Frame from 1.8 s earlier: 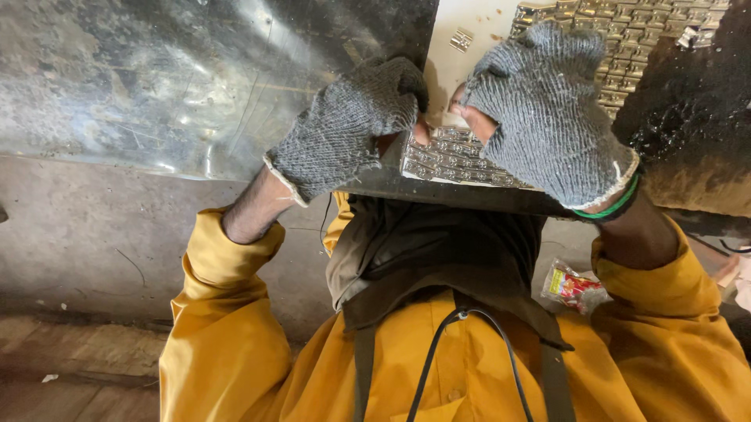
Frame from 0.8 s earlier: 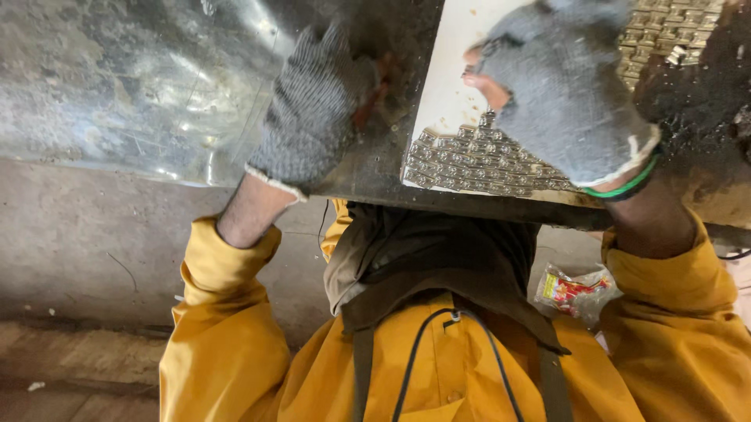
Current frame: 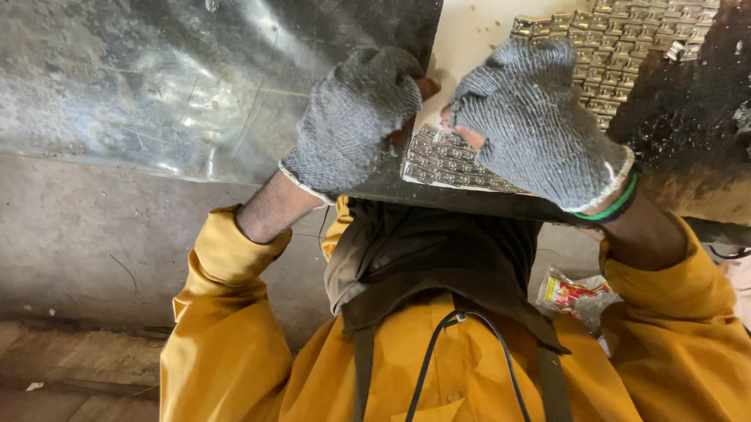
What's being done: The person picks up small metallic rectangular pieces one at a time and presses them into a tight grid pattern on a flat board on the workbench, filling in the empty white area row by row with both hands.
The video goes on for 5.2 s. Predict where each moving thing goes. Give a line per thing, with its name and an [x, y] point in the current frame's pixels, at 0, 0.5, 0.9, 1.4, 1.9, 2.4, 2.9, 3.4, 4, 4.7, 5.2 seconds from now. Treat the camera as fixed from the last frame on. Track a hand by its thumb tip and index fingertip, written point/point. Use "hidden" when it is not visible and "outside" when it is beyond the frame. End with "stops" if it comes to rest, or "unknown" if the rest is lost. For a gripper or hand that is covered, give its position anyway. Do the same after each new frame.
small rectangular metal piece: [446, 121] [462, 126] [462, 126] [462, 126] [462, 126] hidden hidden hidden hidden hidden hidden
small rectangular metal piece: [411, 86] [428, 92] [428, 89] [428, 87] [430, 97] [426, 104] [429, 122] [429, 122] [429, 122] hidden hidden
small rectangular metal piece: hidden hidden [491, 1] [488, 25] [466, 65] [443, 106] [454, 127] [454, 127] [454, 127] hidden hidden
small rectangular metal piece: hidden hidden hidden [476, 9] [476, 9] [476, 9] [476, 9] [458, 57] [463, 111] hidden hidden
small rectangular metal piece: hidden hidden hidden hidden hidden hidden hidden hidden [438, 81] [450, 108] [451, 110]
left hand: [417, 102]/[416, 89] [435, 101]/[421, 87] [435, 100]/[423, 82] [429, 100]/[419, 82] [425, 105]/[423, 91] [418, 101]/[420, 87] [416, 96]/[410, 84] [399, 1]/outside [443, 99]/[427, 76] [466, 79]/[442, 58] [421, 43]/[435, 23]
right hand: [472, 130]/[472, 122] [518, 19]/[521, 18] [533, 13]/[540, 5] [509, 36]/[504, 19] [474, 83]/[494, 73] [448, 116]/[464, 108] [493, 50]/[491, 44] [481, 68]/[477, 62] [468, 103]/[481, 94] [490, 55]/[500, 45] [476, 47]/[493, 44]

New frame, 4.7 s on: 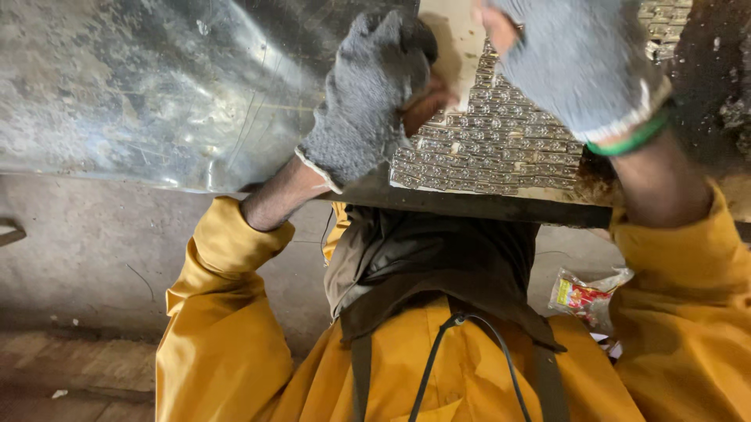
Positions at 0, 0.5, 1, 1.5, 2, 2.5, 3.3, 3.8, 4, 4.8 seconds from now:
small rectangular metal piece: hidden [445, 15] [433, 57] [423, 89] hidden hidden hidden hidden hidden hidden
small rectangular metal piece: hidden hidden [462, 44] [462, 44] [462, 44] [458, 45] [453, 86] hidden hidden hidden
left hand: [454, 86]/[430, 67] [411, 53]/[423, 34] [415, 65]/[422, 44] [415, 91]/[411, 72] [402, 100]/[400, 88] [415, 105]/[408, 87] [427, 71]/[414, 46] [431, 72]/[423, 56] [446, 105]/[428, 89] [435, 22]/[432, 7]
right hand: [475, 62]/[486, 52] [463, 55]/[480, 51] [466, 74]/[483, 70] [454, 92]/[466, 92] [428, 120]/[447, 114] [470, 55]/[476, 47] [459, 86]/[477, 89] outside outside/[528, 5] [482, 31]/[498, 34]

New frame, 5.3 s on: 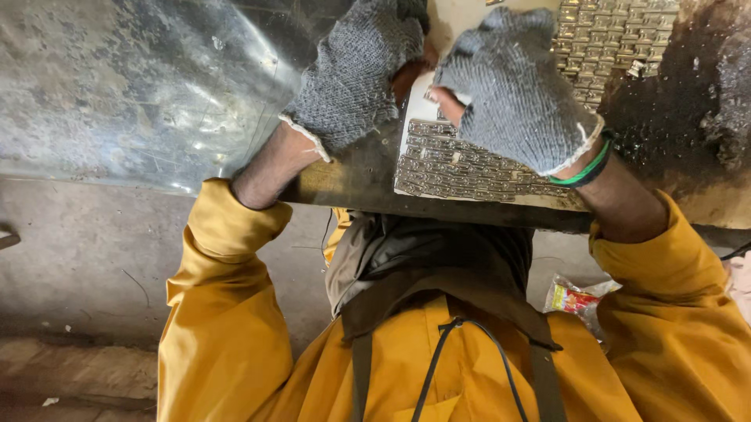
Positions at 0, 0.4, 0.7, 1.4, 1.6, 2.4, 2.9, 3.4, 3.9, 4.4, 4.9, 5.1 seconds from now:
small rectangular metal piece: hidden hidden outside [458, 50] [453, 62] [446, 94] [446, 94] [446, 94] hidden hidden hidden hidden
small rectangular metal piece: hidden hidden hidden hidden hidden hidden hidden hidden [383, 25] [383, 25] [381, 44] [432, 60]
left hand: [418, 69]/[421, 58] [411, 109]/[416, 96] [431, 47]/[423, 36] [427, 59]/[424, 37] [437, 48]/[430, 28] [448, 66]/[443, 35] [436, 40]/[427, 32] [423, 72]/[407, 70] [424, 87]/[406, 89] [424, 99]/[409, 90] [383, 48]/[379, 36] [423, 59]/[428, 48]
right hand: [437, 98]/[459, 89] [457, 104]/[479, 95] [507, 11]/[505, 24] [472, 48]/[472, 46] [465, 70]/[478, 68] [511, 8]/[509, 15] [502, 24]/[500, 18] [443, 61]/[455, 52] [439, 90]/[457, 79] [470, 64]/[493, 62] [469, 17]/[475, 22] [461, 57]/[478, 52]

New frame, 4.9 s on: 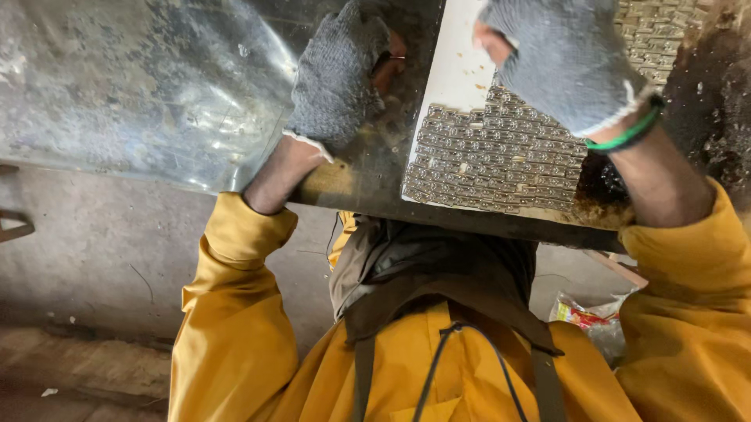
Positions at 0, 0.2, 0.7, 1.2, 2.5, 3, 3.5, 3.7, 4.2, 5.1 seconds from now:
small rectangular metal piece: [397, 57] [445, 74] hidden hidden hidden hidden hidden hidden hidden hidden
small rectangular metal piece: hidden hidden hidden [489, 34] [448, 99] hidden hidden hidden hidden hidden
left hand: [398, 61]/[395, 49] [436, 73]/[441, 63] [456, 93]/[437, 56] [446, 49]/[439, 29] [433, 92]/[423, 79] [442, 8]/outside [443, 48]/[439, 36] [431, 59]/[435, 52] [436, 64]/[424, 51] [453, 43]/[459, 14]
right hand: [482, 36]/[487, 40] [473, 73]/[489, 69] [493, 66]/[507, 69] [505, 26]/[507, 24] [453, 99]/[474, 94] [502, 21]/[521, 34] [480, 26]/[493, 30] [482, 42]/[494, 53] [475, 69]/[482, 65] [521, 37]/[520, 34]

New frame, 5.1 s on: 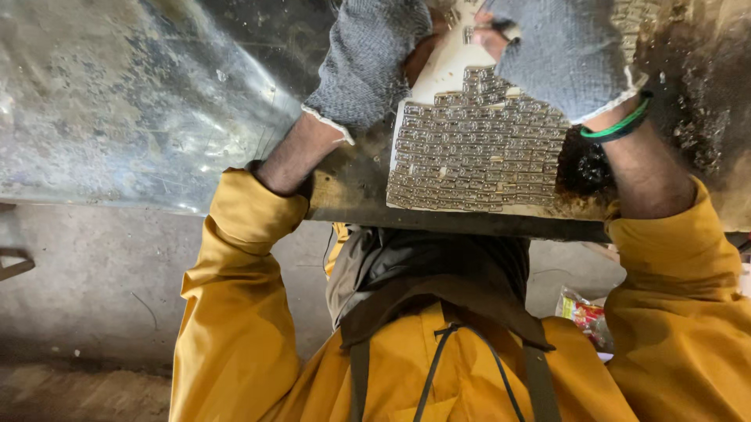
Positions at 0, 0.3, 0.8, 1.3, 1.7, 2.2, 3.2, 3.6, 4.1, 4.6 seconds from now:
small rectangular metal piece: hidden hidden hidden hidden hidden hidden [454, 6] [449, 5] [477, 50] [430, 74]
left hand: [428, 52]/[432, 24] [434, 52]/[427, 33] [417, 65]/[408, 52] [423, 74]/[416, 61] [424, 72]/[415, 58] [420, 71]/[421, 53] [423, 91]/[420, 79] [410, 3]/outside [423, 65]/[410, 45] [417, 74]/[411, 57]
right hand: [491, 42]/[491, 39] [472, 50]/[485, 32] [486, 15]/[490, 8] [471, 36]/[480, 37] [455, 69]/[467, 63] [501, 15]/[500, 14] [455, 92]/[470, 81] [453, 24]/[459, 23] [489, 58]/[496, 53] [431, 84]/[444, 80]

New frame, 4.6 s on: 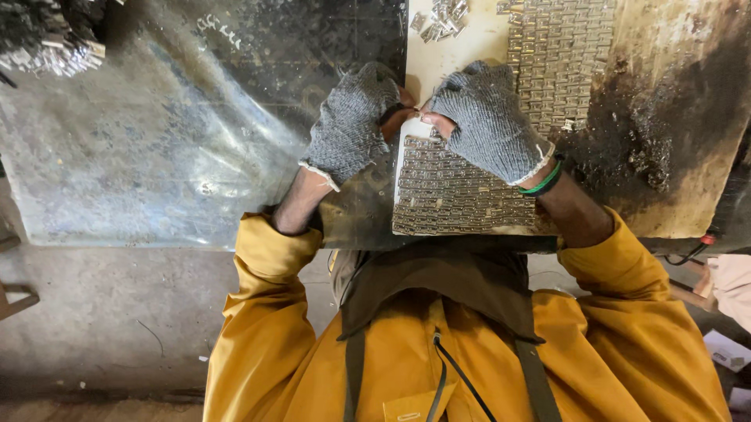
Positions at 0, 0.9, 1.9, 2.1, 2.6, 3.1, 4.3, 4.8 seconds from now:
left hand: [409, 112]/[404, 99] [421, 52]/[411, 27] [413, 93]/[402, 72] [413, 89]/[407, 79] [425, 82]/[419, 77] [440, 88]/[430, 71] [431, 105]/[423, 96] [438, 105]/[431, 99]
right hand: [423, 120]/[433, 114] [456, 51]/[468, 46] [479, 103]/[485, 96] [481, 51]/[477, 61] [472, 78]/[477, 81] [467, 95]/[476, 87] [461, 45]/[462, 48] [462, 105]/[474, 100]

